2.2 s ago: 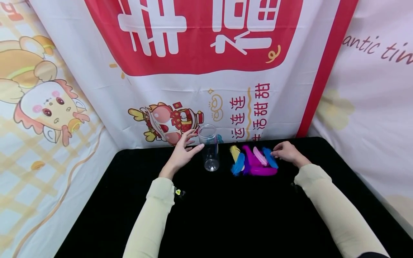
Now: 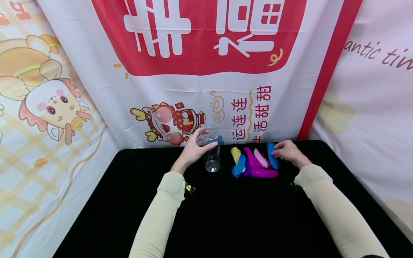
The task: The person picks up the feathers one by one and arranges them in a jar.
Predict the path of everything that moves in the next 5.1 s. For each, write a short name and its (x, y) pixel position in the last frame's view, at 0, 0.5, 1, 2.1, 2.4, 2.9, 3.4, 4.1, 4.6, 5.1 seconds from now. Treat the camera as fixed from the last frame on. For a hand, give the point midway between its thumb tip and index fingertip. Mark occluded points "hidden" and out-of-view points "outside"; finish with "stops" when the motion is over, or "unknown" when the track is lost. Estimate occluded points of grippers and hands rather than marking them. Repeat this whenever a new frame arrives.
blue feather: (272, 156) (273, 153) (272, 152) (266, 146) (265, 144) (263, 143) (261, 142) (258, 139) (255, 136) (252, 134)
right hand: (269, 151) (270, 149) (269, 147) (264, 143) (263, 142) (262, 140) (259, 140) (257, 137) (252, 135) (249, 133)

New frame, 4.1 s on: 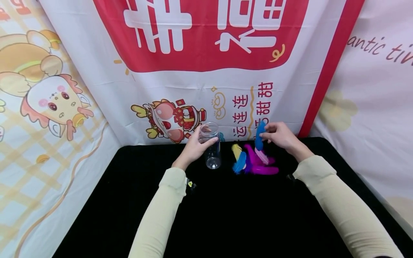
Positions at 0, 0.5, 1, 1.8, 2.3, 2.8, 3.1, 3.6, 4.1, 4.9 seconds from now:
blue feather: (259, 136) (256, 133) (253, 131) (249, 128) (247, 126) (245, 124) (243, 123) (240, 121) (236, 118) (226, 112)
right hand: (258, 134) (254, 132) (250, 130) (247, 127) (244, 125) (243, 123) (241, 121) (238, 120) (233, 116) (225, 111)

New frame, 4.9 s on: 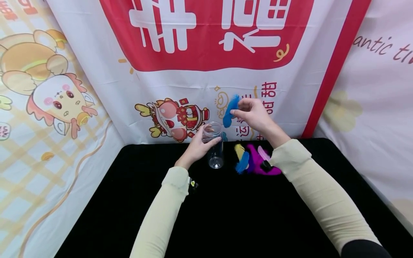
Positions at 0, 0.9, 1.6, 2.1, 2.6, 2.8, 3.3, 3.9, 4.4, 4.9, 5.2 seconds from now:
blue feather: (230, 112) (217, 117) (215, 120) (215, 122) (215, 157) stops
right hand: (228, 111) (216, 117) (213, 121) (212, 121) (211, 121) (212, 122) (217, 123) (227, 125) (234, 127) (239, 128) (243, 130)

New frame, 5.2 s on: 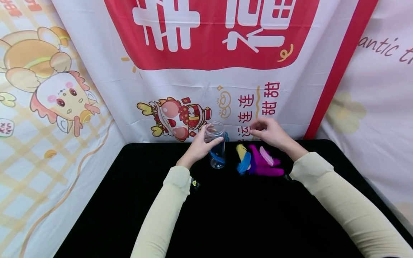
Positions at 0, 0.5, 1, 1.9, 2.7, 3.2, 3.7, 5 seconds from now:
right hand: (246, 130) (253, 134) (256, 139) (261, 146) (263, 149) stops

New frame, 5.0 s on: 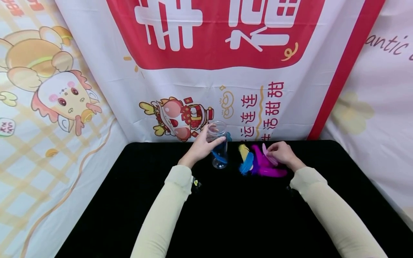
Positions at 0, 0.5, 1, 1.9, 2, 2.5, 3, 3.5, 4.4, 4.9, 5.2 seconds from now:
light pink feather: (268, 155) (270, 153) (269, 151) (267, 146) (267, 145) (265, 143) (262, 141) (260, 137) (255, 131) (249, 128) (248, 127)
right hand: (264, 153) (265, 151) (265, 149) (263, 144) (263, 144) (261, 141) (258, 139) (257, 136) (251, 130) (246, 128) (245, 126)

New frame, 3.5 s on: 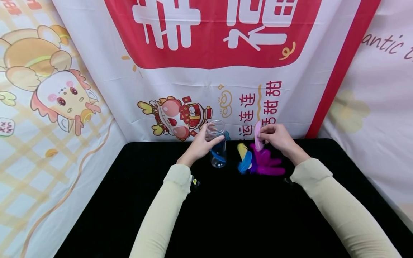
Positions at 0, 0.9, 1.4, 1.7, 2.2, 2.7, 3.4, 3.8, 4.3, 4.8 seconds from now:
light pink feather: (258, 135) (253, 130) (247, 127) (246, 126) (245, 122) (242, 117) (236, 113) (234, 111) (230, 111) (227, 113)
right hand: (255, 135) (249, 129) (244, 126) (243, 125) (242, 123) (238, 117) (233, 112) (230, 110) (226, 111) (224, 112)

